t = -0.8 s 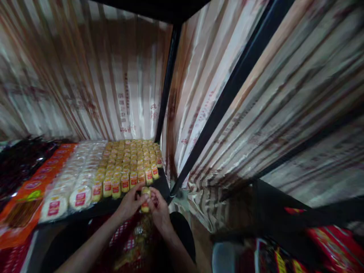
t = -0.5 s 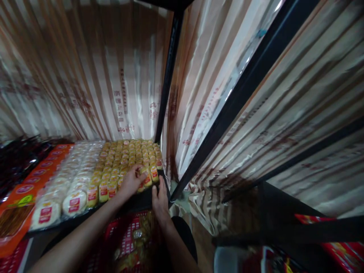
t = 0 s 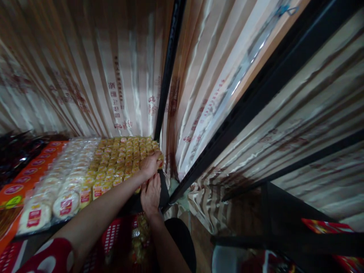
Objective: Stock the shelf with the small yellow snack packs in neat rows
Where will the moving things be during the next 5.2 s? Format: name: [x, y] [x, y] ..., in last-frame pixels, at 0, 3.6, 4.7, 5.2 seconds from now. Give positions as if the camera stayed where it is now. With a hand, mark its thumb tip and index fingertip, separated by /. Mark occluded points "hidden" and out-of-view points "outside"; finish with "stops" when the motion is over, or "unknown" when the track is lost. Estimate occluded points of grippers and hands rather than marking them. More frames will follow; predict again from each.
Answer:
small yellow snack pack: [159, 160] [158, 167] [158, 167] hidden
small yellow snack pack: hidden [117, 262] [139, 189] [153, 166]
left hand: [160, 160]/[162, 155] [118, 241]/[123, 241] [136, 188]/[138, 176] [150, 167]/[152, 157]

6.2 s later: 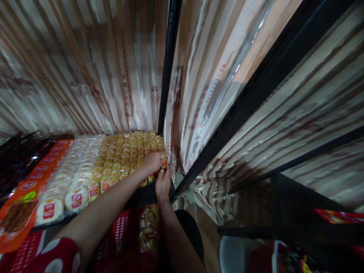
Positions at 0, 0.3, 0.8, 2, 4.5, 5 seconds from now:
left hand: [162, 160]/[164, 154] [161, 159]/[163, 155] [159, 158]/[162, 153] [162, 158]/[163, 155] [126, 238]/[127, 236] [122, 241]/[128, 221]
right hand: [163, 170]/[165, 165] [165, 168]/[165, 165] [161, 168]/[165, 160] [160, 174]/[165, 162] [129, 235]/[127, 235] [135, 239]/[135, 223]

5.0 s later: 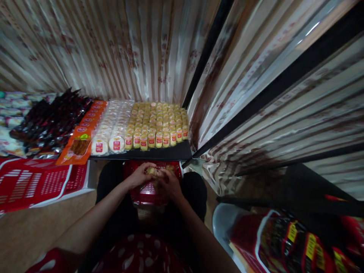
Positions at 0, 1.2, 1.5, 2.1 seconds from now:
small yellow snack pack: [154, 173] [172, 146] [180, 133] [188, 135]
left hand: [151, 177]/[156, 167] [170, 144]/[171, 139] [178, 132]/[180, 127] [188, 132]/[189, 131]
right hand: [160, 179]/[160, 170] [177, 162]/[179, 151] [180, 153]/[185, 142] [184, 149]/[189, 137]

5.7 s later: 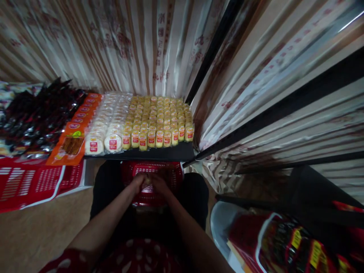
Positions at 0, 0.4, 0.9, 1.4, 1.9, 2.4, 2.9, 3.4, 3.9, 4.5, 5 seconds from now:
small yellow snack pack: [146, 180] [154, 177] [164, 172] [170, 161] [179, 145] [183, 140] stops

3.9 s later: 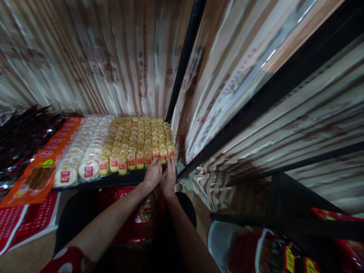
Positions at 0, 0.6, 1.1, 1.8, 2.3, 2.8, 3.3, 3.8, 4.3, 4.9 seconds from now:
small yellow snack pack: hidden hidden hidden hidden hidden [136, 204] [143, 204] [145, 197] [159, 170] [173, 157]
left hand: [160, 166]/[165, 159] [159, 168]/[164, 160] [152, 190]/[159, 185] [146, 202]/[146, 205] unknown

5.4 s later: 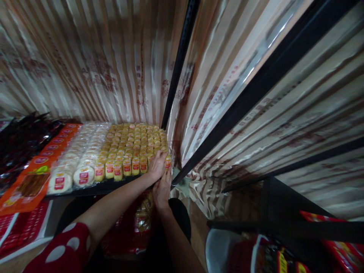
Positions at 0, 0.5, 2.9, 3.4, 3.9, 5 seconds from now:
small yellow snack pack: hidden hidden [148, 199] [142, 200] [149, 191] [159, 164]
left hand: [164, 161]/[169, 154] [165, 168]/[168, 166] unknown
right hand: [160, 181]/[165, 167] [156, 176]/[162, 165] [146, 205]/[149, 199] [142, 206]/[141, 201] [150, 198]/[152, 188] [159, 182]/[160, 170]

